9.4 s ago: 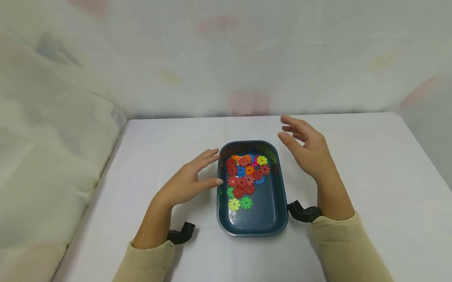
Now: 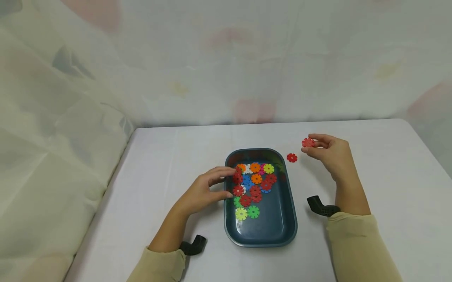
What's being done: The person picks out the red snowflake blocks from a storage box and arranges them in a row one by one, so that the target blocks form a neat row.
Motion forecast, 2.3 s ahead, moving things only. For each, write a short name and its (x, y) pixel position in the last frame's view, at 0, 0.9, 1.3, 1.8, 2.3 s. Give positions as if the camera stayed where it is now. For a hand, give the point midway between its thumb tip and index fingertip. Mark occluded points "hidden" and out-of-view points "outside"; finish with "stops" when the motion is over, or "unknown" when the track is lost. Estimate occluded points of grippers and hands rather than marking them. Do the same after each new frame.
red snowflake block: (308, 143) (304, 157) stops
right hand: (301, 141) (299, 157) (299, 158) (298, 158) (298, 152)

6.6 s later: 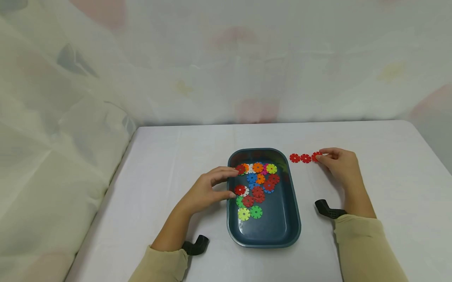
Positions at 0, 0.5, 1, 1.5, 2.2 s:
right hand: (315, 154) (316, 155) (316, 156) (315, 158) (309, 140)

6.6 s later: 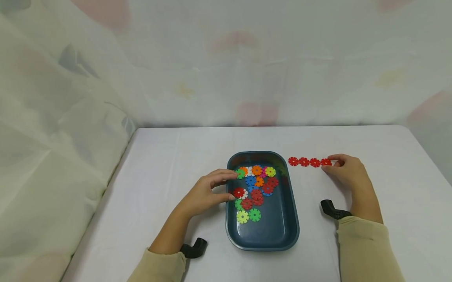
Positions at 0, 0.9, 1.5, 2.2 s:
right hand: (322, 163) (322, 162) (322, 163) (315, 140)

